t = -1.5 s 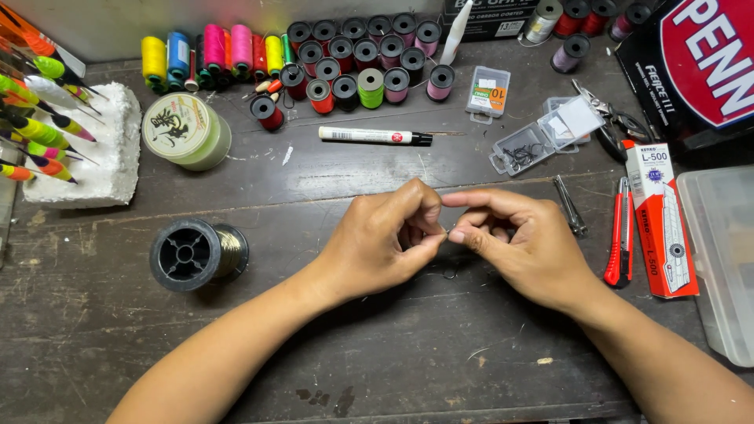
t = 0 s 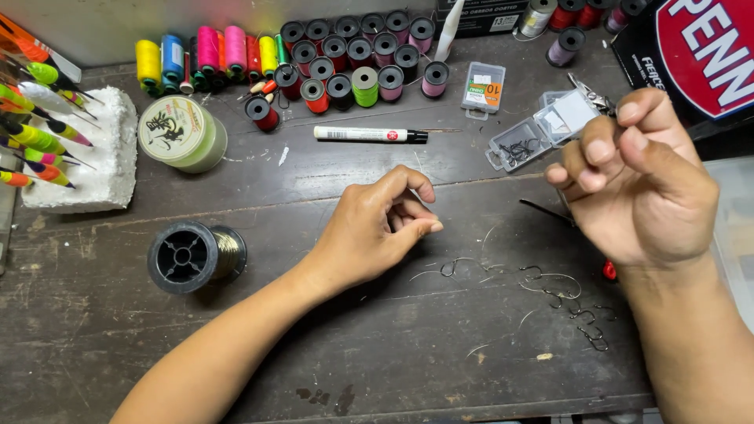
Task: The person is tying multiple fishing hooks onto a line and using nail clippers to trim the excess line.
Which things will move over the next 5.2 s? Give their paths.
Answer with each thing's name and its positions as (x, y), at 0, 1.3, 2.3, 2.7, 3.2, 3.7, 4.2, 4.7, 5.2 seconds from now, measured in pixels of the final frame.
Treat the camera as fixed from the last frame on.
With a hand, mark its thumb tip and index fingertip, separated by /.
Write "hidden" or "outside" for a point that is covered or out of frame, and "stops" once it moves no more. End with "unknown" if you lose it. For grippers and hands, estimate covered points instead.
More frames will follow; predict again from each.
clear fishing line with tied hooks: (507, 273) (507, 275) (499, 276) (465, 242) (472, 248) (490, 246) (479, 235) (441, 230) (437, 221)
left hand: (435, 223)/(425, 205) (420, 209)/(435, 208) (411, 188)/(423, 195) (404, 179)/(417, 176) (407, 198)/(416, 195) (343, 186)/(351, 181) (375, 227)/(386, 227) (427, 210)/(436, 211) (423, 210)/(421, 207)
right hand: (624, 139)/(630, 123) (688, 112)/(674, 100) (614, 95)/(639, 86) (465, 198)/(447, 182) (479, 203)/(472, 210) (536, 162)/(529, 172) (493, 184)/(494, 184) (444, 220)/(443, 217) (450, 214)/(435, 211)

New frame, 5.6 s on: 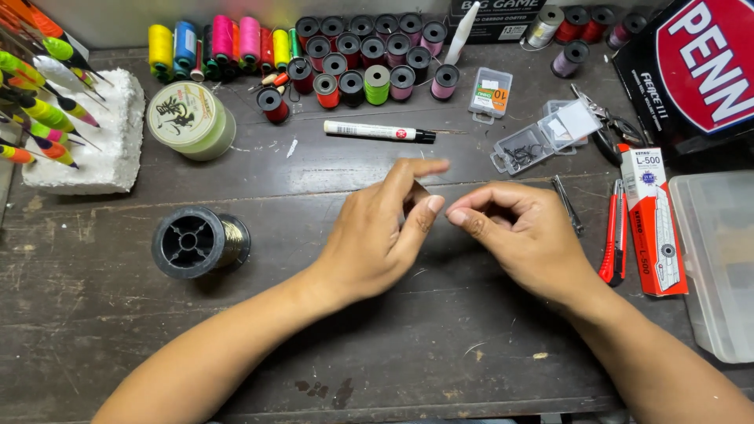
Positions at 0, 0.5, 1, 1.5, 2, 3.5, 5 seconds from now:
clear fishing line with tied hooks: (448, 220) (451, 225) (450, 232) (459, 235) (460, 229) stops
left hand: (435, 201)/(440, 179) (441, 218)/(444, 215) (436, 208)/(429, 208) (437, 221)/(452, 217) (446, 223)/(449, 220) (443, 220)/(458, 213) (443, 220)/(458, 213)
right hand: (452, 213)/(450, 218) (457, 216)/(456, 219) (452, 211)/(450, 204) (463, 222)/(457, 225) (461, 218)/(455, 220) (466, 198)/(461, 217) (469, 209)/(460, 216)

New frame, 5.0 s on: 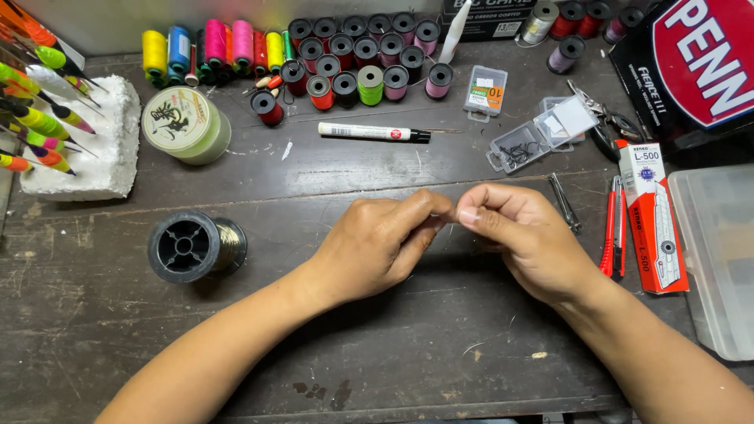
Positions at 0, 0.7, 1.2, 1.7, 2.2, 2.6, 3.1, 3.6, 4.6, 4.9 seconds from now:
left hand: (436, 220)/(451, 213) (436, 215)/(440, 219) (436, 220)/(455, 214) (439, 223)/(454, 218) (438, 213)/(440, 220) (432, 214)/(444, 211) (440, 216)/(446, 215) (441, 216)/(441, 221) (430, 207)/(437, 205) (437, 213)/(440, 214)
right hand: (464, 208)/(455, 215) (454, 212)/(453, 205) (461, 214)/(453, 214) (467, 212)/(457, 214) (455, 213)/(451, 200) (455, 220)/(451, 222) (462, 200)/(453, 204) (452, 210)/(448, 200) (455, 211)/(453, 184) (451, 210)/(448, 196)

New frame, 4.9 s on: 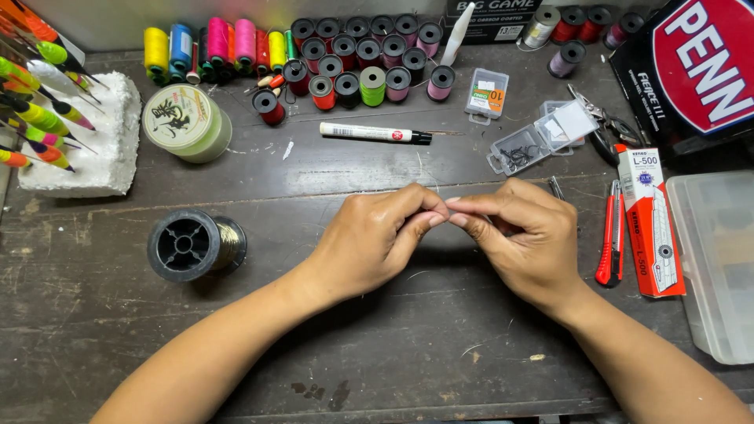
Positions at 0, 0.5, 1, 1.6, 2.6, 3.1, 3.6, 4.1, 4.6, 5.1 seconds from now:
clear fishing line with tied hooks: (448, 220) (454, 226) (454, 228) (441, 230) (491, 257) (496, 261) (451, 248) (482, 253) (464, 238) (462, 244)
left hand: (439, 216)/(442, 217) (432, 222)/(450, 213) (431, 220)/(446, 217) (428, 222)/(444, 219) (433, 223)/(432, 230) (433, 225)/(431, 230) (439, 236)/(437, 235) (439, 232)/(430, 230) (448, 244)/(433, 239) (452, 247)/(436, 243)
right hand: (452, 212)/(450, 198) (460, 217)/(452, 220) (458, 222)/(452, 231) (449, 222)/(419, 242) (614, 148)/(605, 147) (617, 183)/(618, 187) (459, 252)/(466, 236) (524, 195)/(555, 193) (461, 271)/(485, 274) (473, 280)/(482, 285)

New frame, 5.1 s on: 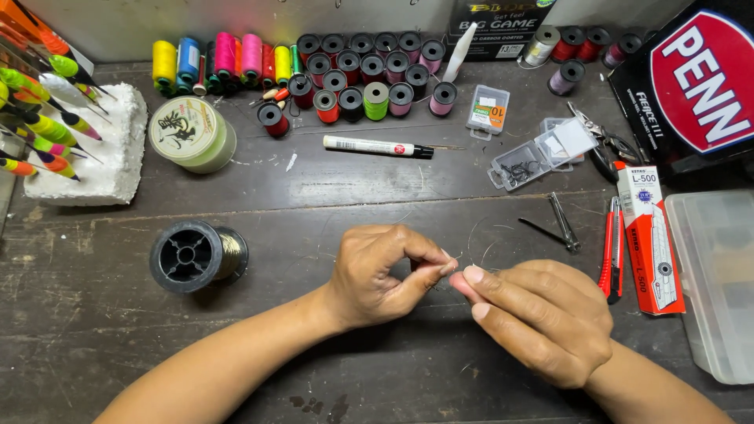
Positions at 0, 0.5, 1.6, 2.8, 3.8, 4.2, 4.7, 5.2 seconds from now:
clear fishing line with tied hooks: (464, 261) (465, 261) (457, 264) (491, 274) (507, 286) (506, 286) (504, 286) (446, 243)
left hand: (454, 265)/(439, 260) (452, 270)/(448, 268) (450, 262)/(448, 263) (442, 234)/(441, 241) (448, 242)/(442, 243) (444, 239)/(442, 238) (441, 251)/(443, 245) (435, 236)/(436, 232)
right hand: (475, 298)/(484, 303) (466, 291)/(481, 299) (452, 267)/(462, 268) (550, 207)/(551, 213) (721, 149)/(690, 152) (704, 209)/(670, 195) (604, 96)/(621, 99) (455, 267)/(444, 236)

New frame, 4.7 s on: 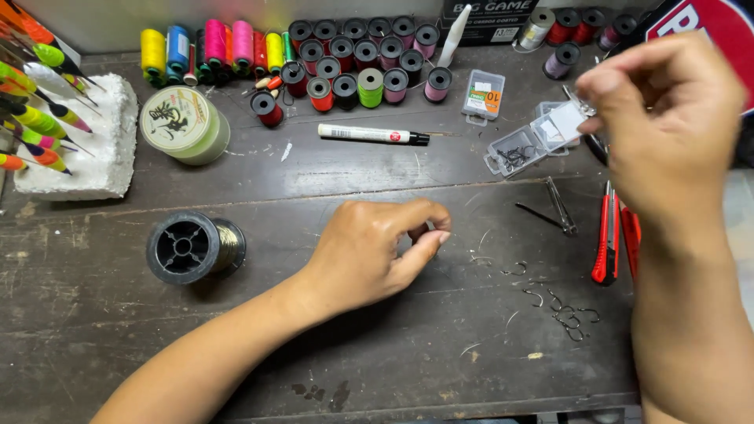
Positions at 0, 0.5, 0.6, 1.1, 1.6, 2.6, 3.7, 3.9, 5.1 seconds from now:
clear fishing line with tied hooks: (501, 269) (443, 228) (444, 226) (472, 226) (485, 229) (488, 225) (454, 237) (456, 235) (448, 248)
left hand: (437, 235)/(440, 230) (431, 221)/(432, 217) (430, 220)/(429, 218) (433, 223)/(432, 221) (441, 227)/(440, 224) (386, 224)/(412, 230) (373, 237)/(383, 252) (383, 231)/(391, 248) (381, 280)/(371, 304)
right hand: (599, 75)/(615, 79) (451, 252)/(440, 221) (454, 238)/(448, 227) (485, 222)/(486, 226) (500, 215)/(501, 215) (506, 189)/(505, 196) (488, 190)/(492, 199) (487, 189)/(491, 198) (498, 189)/(496, 195)

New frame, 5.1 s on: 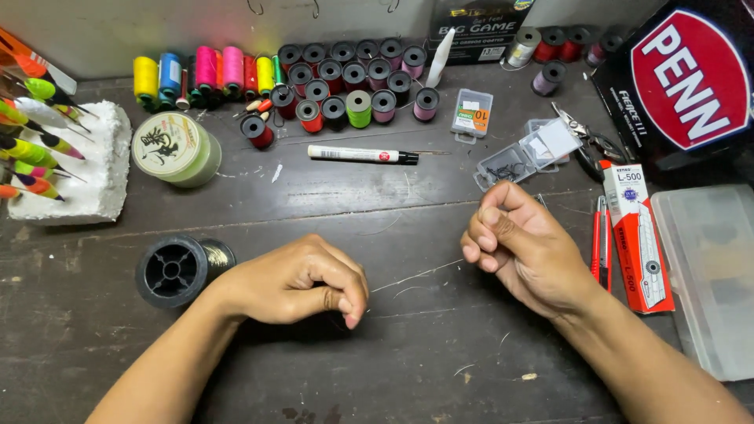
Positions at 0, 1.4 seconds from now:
clear fishing line with tied hooks: (436, 270) (424, 260)
left hand: (367, 304)/(358, 328) (408, 256)/(415, 250)
right hand: (486, 208)/(485, 214) (436, 260)/(431, 258)

